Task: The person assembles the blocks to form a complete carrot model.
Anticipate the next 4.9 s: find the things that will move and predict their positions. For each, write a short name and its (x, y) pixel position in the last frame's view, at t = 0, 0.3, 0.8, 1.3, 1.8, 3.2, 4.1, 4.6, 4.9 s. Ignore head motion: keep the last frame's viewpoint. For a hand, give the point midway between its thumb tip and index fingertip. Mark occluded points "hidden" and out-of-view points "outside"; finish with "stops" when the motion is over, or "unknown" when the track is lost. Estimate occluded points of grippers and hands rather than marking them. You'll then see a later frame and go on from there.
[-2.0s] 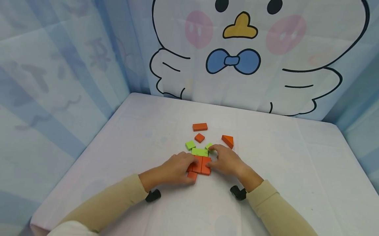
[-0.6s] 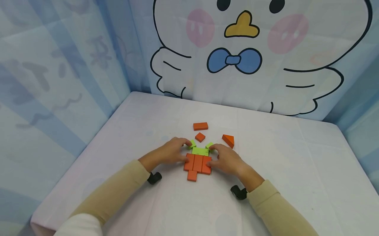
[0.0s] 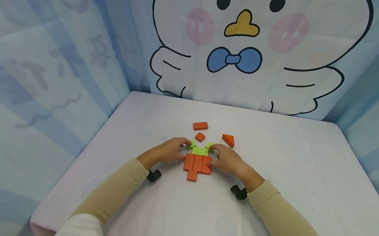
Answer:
small orange square block: (200, 137) (200, 137) (200, 137) (199, 137) (199, 138) (205, 168) (203, 176) stops
right hand: (208, 155) (208, 155) (207, 142) (202, 134) (200, 136) (206, 168) (203, 176) stops

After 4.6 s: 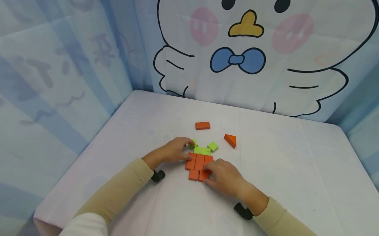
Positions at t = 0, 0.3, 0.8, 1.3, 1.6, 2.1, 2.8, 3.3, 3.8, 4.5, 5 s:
orange rectangular block: (203, 126) (203, 126) (203, 126) (203, 126) (203, 126) (203, 126) (202, 125) (202, 128) (208, 133) (209, 165) (201, 178)
right hand: (205, 175) (206, 175) (206, 175) (206, 174) (210, 164) (212, 129) (205, 126) (206, 127) (211, 133) (212, 165) (204, 178)

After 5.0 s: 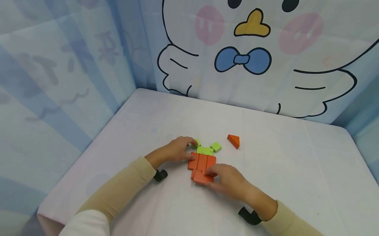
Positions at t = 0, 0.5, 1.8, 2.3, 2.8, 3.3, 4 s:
orange rectangular block: (204, 178) (201, 184) stops
right hand: (207, 179) (204, 183) (203, 182) (203, 180) (229, 146) (231, 142) (235, 142)

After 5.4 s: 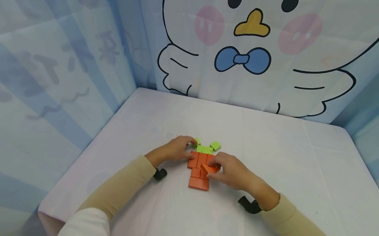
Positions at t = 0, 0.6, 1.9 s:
orange triangular block: (210, 170) (198, 188) (198, 190)
right hand: (209, 171) (197, 189) (197, 191)

